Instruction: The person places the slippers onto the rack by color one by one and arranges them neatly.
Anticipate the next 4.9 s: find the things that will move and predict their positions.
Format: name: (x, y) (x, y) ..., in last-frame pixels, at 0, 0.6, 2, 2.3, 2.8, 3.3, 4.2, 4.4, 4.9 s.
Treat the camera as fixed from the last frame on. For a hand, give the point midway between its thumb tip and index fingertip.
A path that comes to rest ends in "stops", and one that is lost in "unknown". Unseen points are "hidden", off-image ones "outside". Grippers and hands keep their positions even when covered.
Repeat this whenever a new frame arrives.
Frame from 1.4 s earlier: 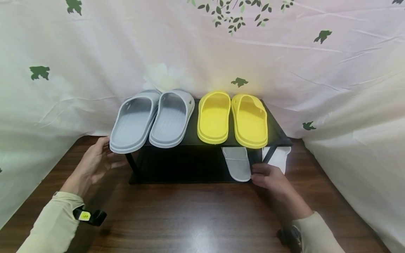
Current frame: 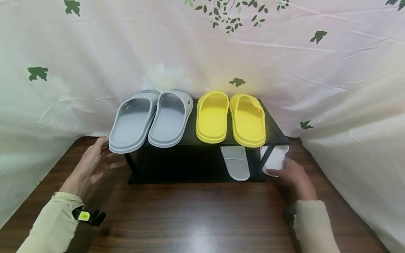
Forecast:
white slide slipper: (276, 154) (276, 155) (290, 154) (295, 147) (299, 131) (301, 122) (293, 115) (282, 118) (266, 121)
right hand: (280, 169) (291, 171) (312, 170) (318, 165) (326, 153) (334, 143) (332, 137) (320, 141) (306, 144)

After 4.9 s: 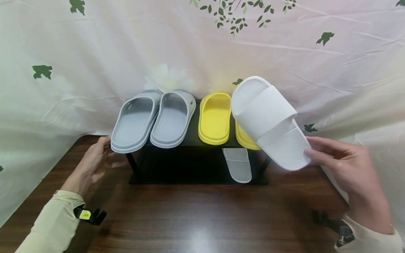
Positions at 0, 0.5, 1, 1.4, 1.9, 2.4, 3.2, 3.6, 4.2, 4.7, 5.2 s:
white slide slipper: (270, 123) (245, 139) (230, 154) (222, 163) (216, 174) (214, 176) (212, 165) (214, 161) (210, 158) stops
right hand: (311, 147) (287, 156) (271, 165) (261, 171) (253, 180) (248, 182) (238, 173) (235, 171) (227, 169) stops

